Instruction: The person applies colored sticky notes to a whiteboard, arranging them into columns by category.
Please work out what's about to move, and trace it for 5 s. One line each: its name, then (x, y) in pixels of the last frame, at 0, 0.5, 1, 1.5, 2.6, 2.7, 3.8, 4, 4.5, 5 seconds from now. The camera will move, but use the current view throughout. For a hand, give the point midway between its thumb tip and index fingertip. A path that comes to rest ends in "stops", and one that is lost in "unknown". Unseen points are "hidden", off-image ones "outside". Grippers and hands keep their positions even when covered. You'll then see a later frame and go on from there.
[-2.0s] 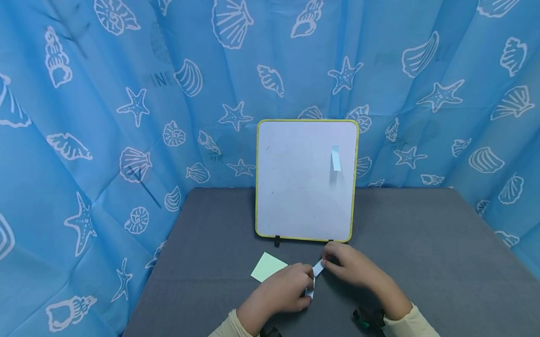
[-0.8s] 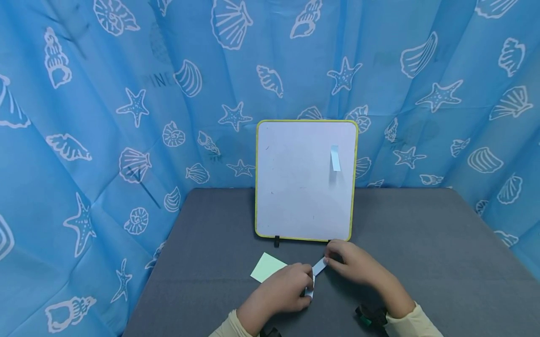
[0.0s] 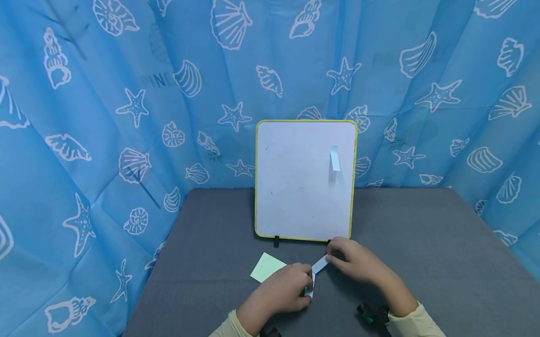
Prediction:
light blue sticky note strip: (320, 265) (321, 263) (321, 262) (323, 259) (330, 225) (327, 216) (335, 195) stops
left hand: (316, 296) (316, 296) (316, 296) (316, 296) (318, 296) (317, 296) (325, 260) (328, 239) (335, 209) (333, 208)
right hand: (332, 258) (334, 256) (336, 255) (338, 252) (342, 228) (341, 219) (348, 200) stops

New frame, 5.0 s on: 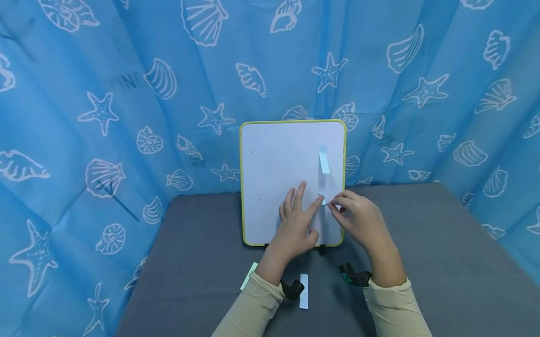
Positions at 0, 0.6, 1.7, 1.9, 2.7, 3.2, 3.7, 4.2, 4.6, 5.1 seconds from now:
left hand: (323, 212) (319, 211) (320, 211) (320, 212) (325, 230) (324, 229) (323, 233) stops
right hand: (336, 207) (330, 217) (330, 210) stops

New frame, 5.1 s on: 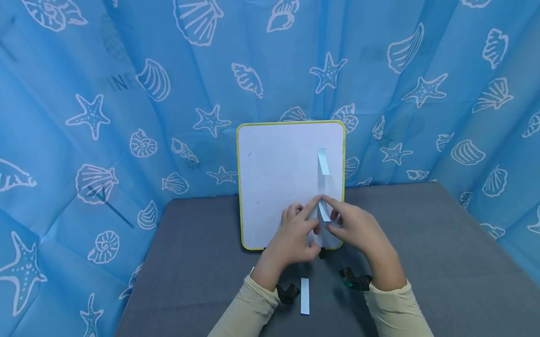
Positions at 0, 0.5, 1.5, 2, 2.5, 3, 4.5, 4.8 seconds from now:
left hand: (322, 240) (323, 241) (322, 241) (322, 241) (324, 241) (325, 241) (297, 248) (285, 252)
right hand: (331, 212) (331, 212) (332, 215) (332, 215) (333, 215) (332, 215) (314, 233) (305, 242)

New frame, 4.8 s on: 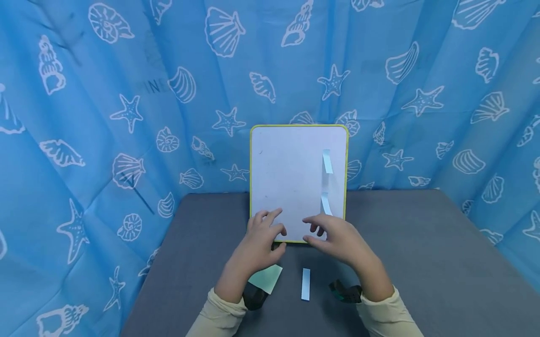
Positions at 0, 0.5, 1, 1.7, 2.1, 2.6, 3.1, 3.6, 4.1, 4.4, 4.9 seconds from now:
left hand: (290, 240) (278, 250) (265, 266) (269, 278) (272, 278) stops
right hand: (308, 231) (290, 247) (282, 260) (275, 282) (280, 280) stops

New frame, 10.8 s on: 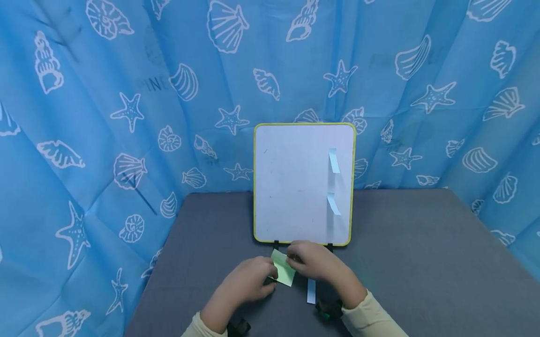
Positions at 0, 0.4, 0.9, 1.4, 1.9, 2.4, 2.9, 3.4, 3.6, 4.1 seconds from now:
green sticky note sheet: (282, 261) (282, 261) (282, 261) (284, 257) (285, 256) (287, 254) (288, 253) (291, 251) stops
right hand: (293, 263) (292, 264) (292, 263) (295, 260) (297, 258) (300, 256) (302, 253) (305, 252) stops

